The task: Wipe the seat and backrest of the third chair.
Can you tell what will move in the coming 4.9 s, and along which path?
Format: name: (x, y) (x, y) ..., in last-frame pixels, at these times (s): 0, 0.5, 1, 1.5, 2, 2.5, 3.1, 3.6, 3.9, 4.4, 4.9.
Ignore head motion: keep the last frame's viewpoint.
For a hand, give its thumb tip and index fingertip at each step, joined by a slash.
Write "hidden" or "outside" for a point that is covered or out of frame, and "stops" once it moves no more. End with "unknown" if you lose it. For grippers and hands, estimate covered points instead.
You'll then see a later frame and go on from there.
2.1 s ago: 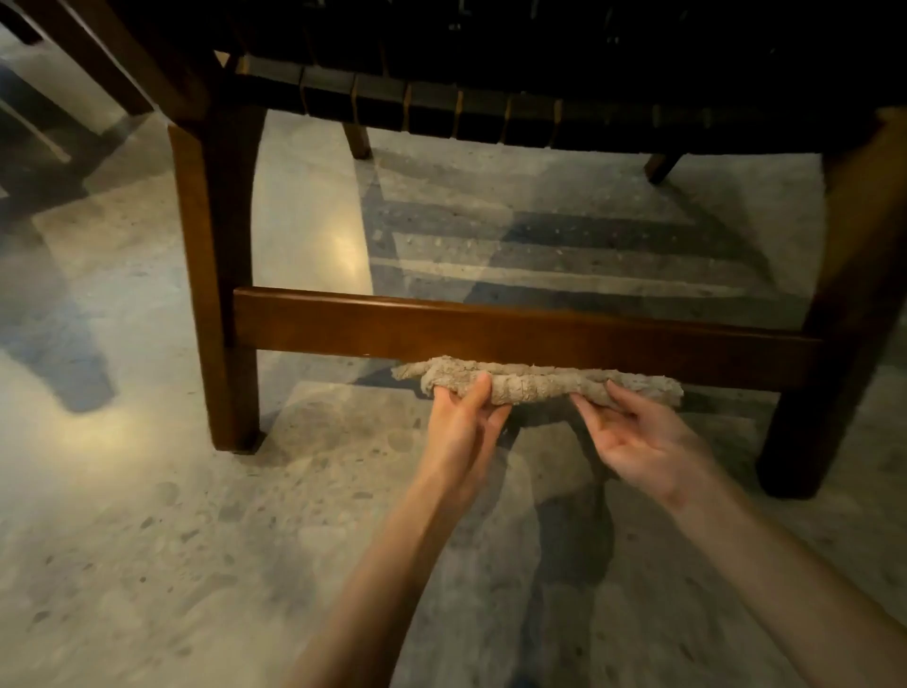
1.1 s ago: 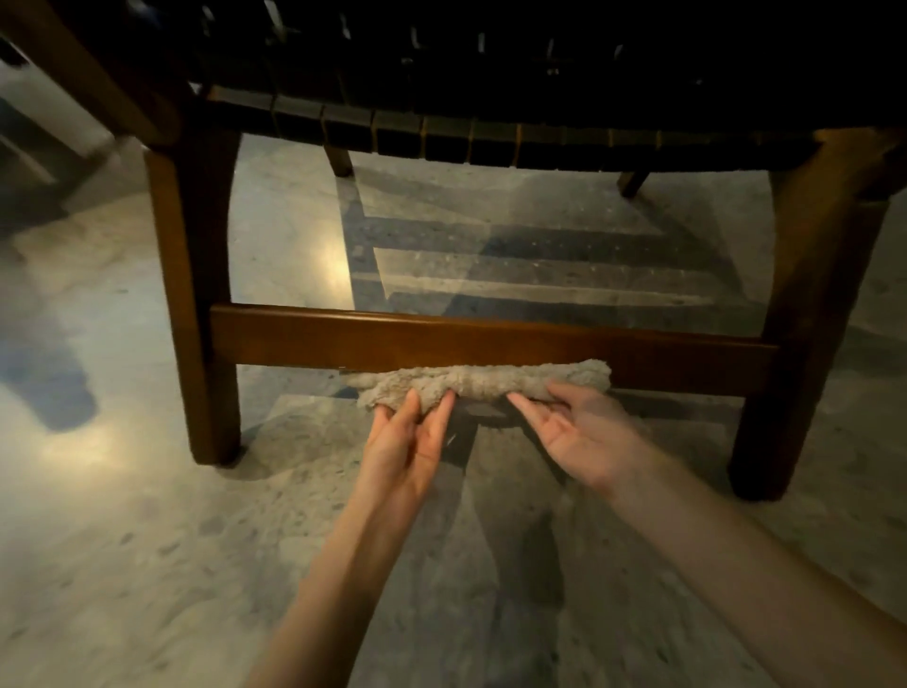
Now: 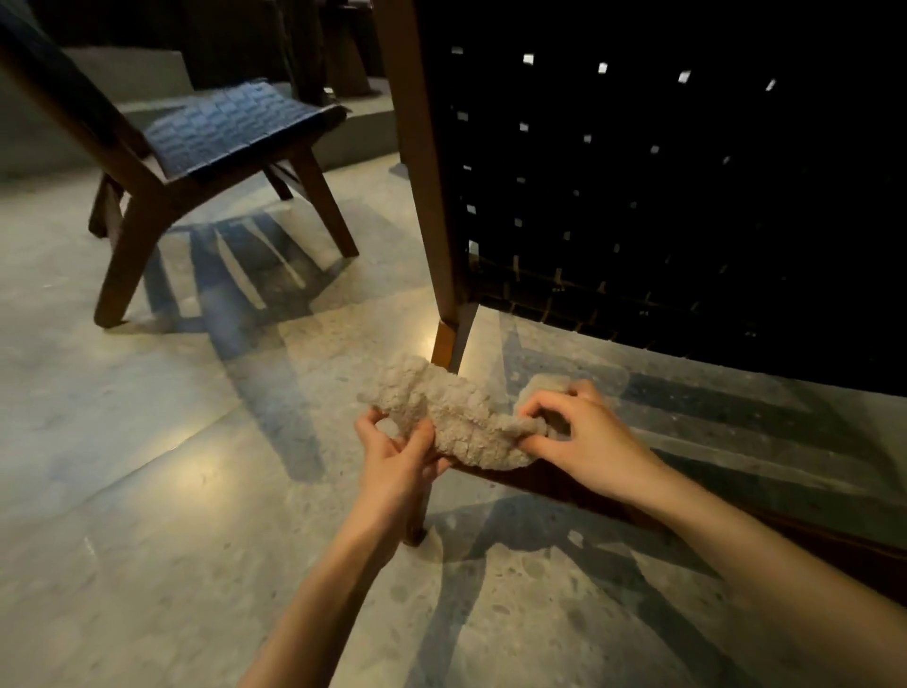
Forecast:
fluffy grey cleaning cloth: (461, 416) (514, 404) (399, 65) outside outside outside (442, 226) (426, 162) (449, 289) (440, 340) (448, 332)
left hand: (425, 413)/(390, 394) (490, 360)/(486, 302) outside outside outside outside (423, 218)/(434, 187) (406, 146)/(424, 133) (434, 276)/(452, 264) (420, 323)/(428, 295) (441, 327)/(453, 311)
right hand: (511, 438)/(512, 423) (503, 302)/(510, 282) outside outside outside outside (457, 192)/(447, 185) (447, 130)/(453, 105) (458, 271)/(450, 266) (476, 333)/(467, 333) (455, 326)/(441, 324)

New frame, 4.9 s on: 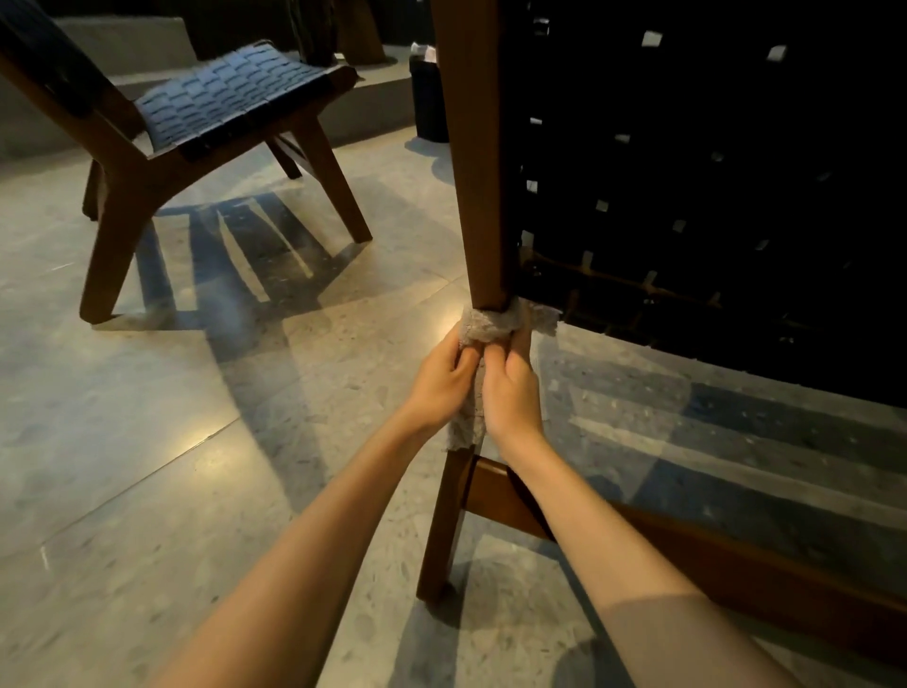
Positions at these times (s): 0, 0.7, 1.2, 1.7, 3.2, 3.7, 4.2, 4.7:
fluffy grey cleaning cloth: (485, 348) (478, 385) (471, 412) (447, 494) (438, 546) (437, 566) (456, 518) (654, 476)
left hand: (476, 342)/(490, 319) (476, 383)/(493, 364) (471, 401)/(486, 387) (440, 496)/(456, 487) (440, 517)/(455, 524) (438, 533)/(455, 537) (437, 435)/(426, 441) (631, 427)/(608, 381)
right hand: (495, 341)/(476, 336) (482, 374)/(485, 339) (475, 411)/(479, 392) (467, 489)/(480, 433) (454, 531)/(444, 523) (449, 558)/(438, 550) (463, 465)/(481, 467) (643, 404)/(633, 398)

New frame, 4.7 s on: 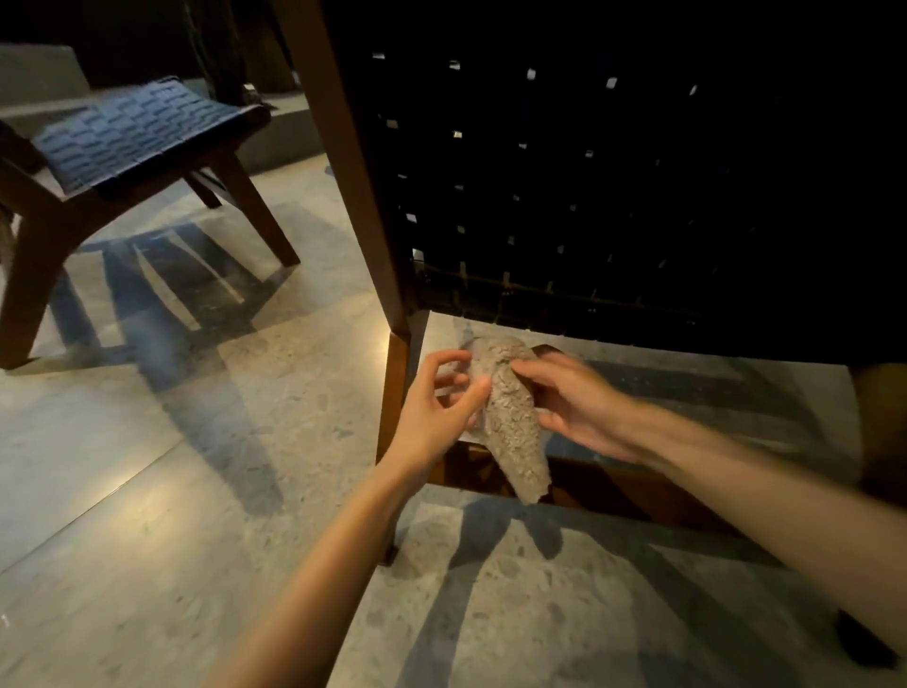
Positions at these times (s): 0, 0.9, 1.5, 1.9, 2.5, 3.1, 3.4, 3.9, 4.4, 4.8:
fluffy grey cleaning cloth: (513, 411) (553, 418) (526, 399) (486, 352) (498, 343) (522, 351) (578, 362) (663, 377) (745, 384) (878, 394)
left hand: (494, 379)/(477, 351) (476, 416)/(451, 411) (494, 401)/(490, 395) (467, 373)/(436, 342) (488, 365)/(453, 308) (533, 367)/(507, 322) (583, 387)/(573, 347) (676, 396)/(660, 356) (751, 403)/(723, 369) (888, 412)/(867, 377)
right hand: (500, 363)/(498, 361) (592, 389)/(580, 378) (569, 398)/(559, 388) (532, 349)/(526, 336) (543, 367)/(562, 327) (562, 365)/(587, 333) (622, 368)/(639, 338) (707, 374)/(702, 370) (808, 387)/(811, 373) outside

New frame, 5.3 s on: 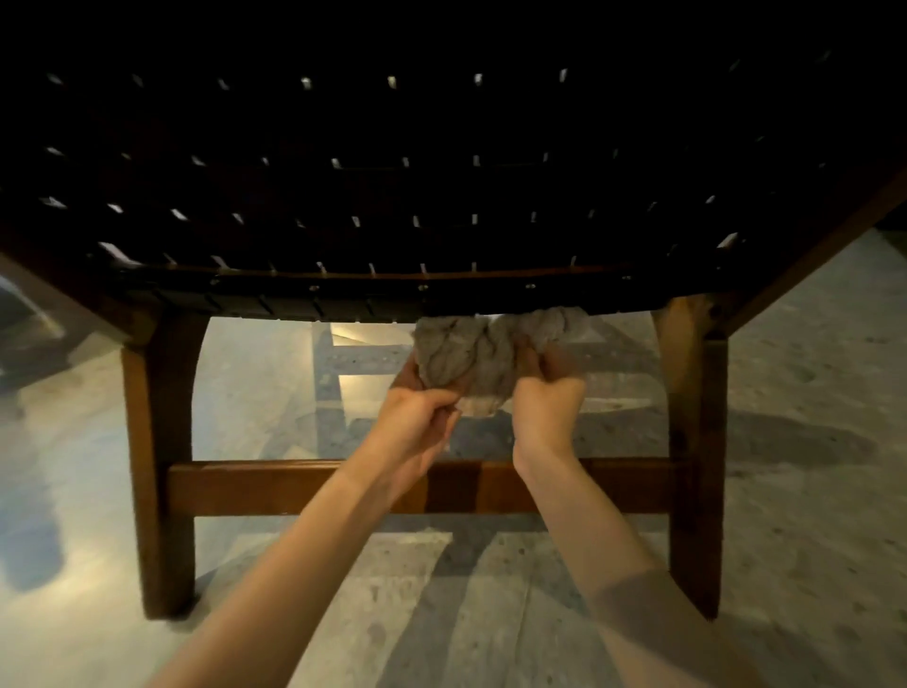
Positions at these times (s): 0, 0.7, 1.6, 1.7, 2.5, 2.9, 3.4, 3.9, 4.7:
fluffy grey cleaning cloth: (482, 355) (363, 437) (283, 402) (270, 391) (251, 322) (342, 333) (507, 333) (613, 337) (410, 420)
left hand: (458, 393)/(451, 339) (345, 422)/(338, 361) (224, 385)/(259, 377) (187, 396)/(230, 384) (244, 443)/(254, 423) (308, 449)/(316, 422) (462, 420)/(468, 389) (528, 427)/(533, 400) (375, 416)/(370, 370)
right hand: (522, 341)/(517, 342) (356, 391)/(336, 383) (312, 419)/(290, 365) (301, 406)/(276, 361) (263, 341)/(214, 311) (376, 320)/(332, 295) (555, 316)/(501, 292) (664, 347)/(626, 293) (431, 430)/(400, 372)

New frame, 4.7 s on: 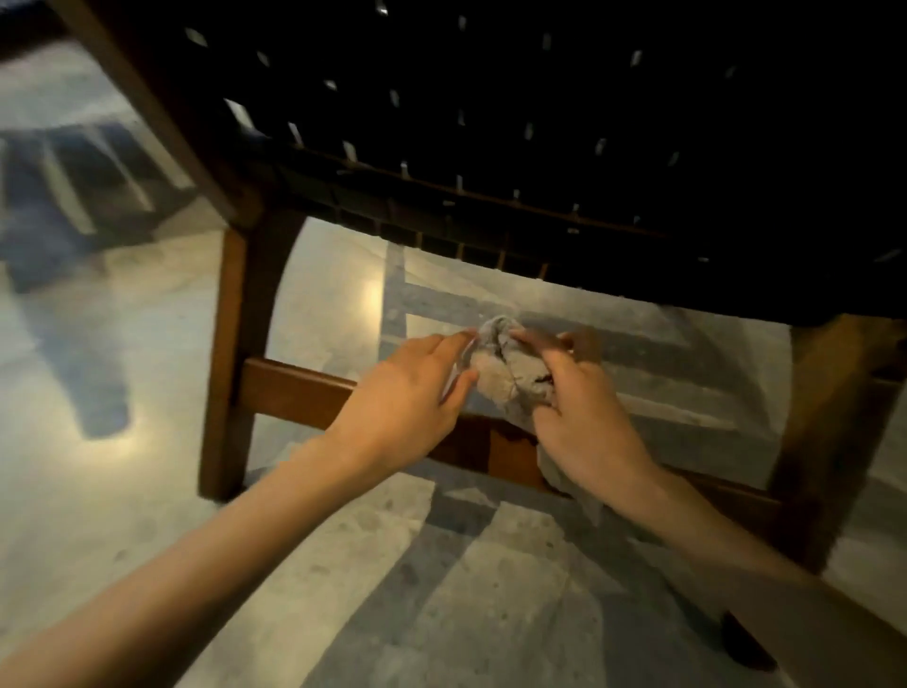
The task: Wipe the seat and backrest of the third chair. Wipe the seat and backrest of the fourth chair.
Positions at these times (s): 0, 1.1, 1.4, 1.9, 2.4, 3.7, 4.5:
fluffy grey cleaning cloth: (510, 376) hidden hidden hidden hidden outside (382, 12)

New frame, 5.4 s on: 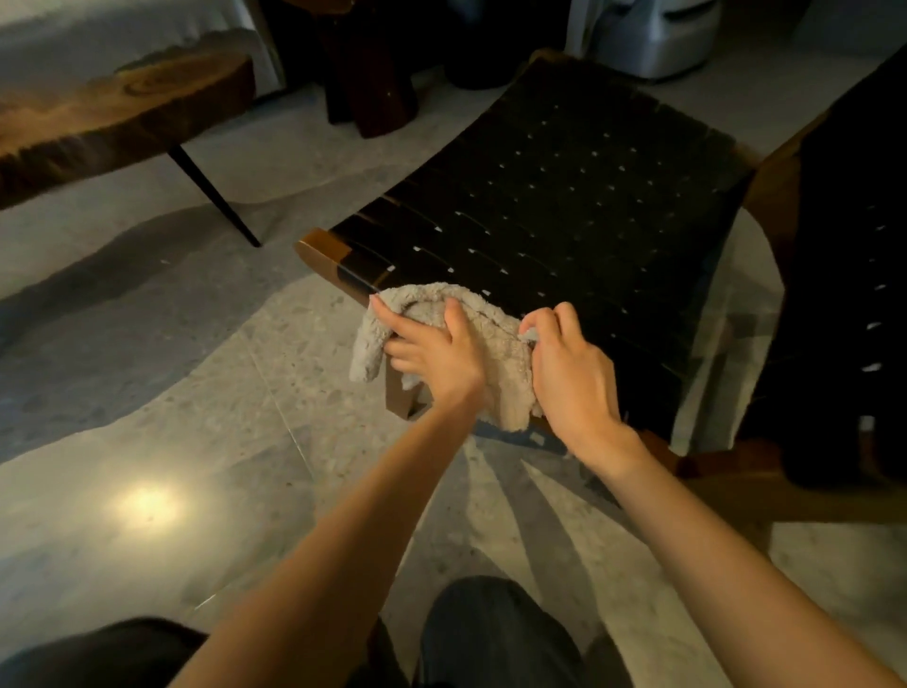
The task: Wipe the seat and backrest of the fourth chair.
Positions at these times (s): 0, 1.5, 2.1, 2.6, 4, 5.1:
fluffy grey cleaning cloth: (461, 345) (523, 394) (682, 535) outside outside (683, 525)
left hand: (451, 300)/(373, 299) (528, 360)/(442, 359) (667, 517)/(607, 454) unknown
right hand: (538, 350)/(530, 331) (597, 486)/(589, 405) (766, 600)/(775, 544) unknown

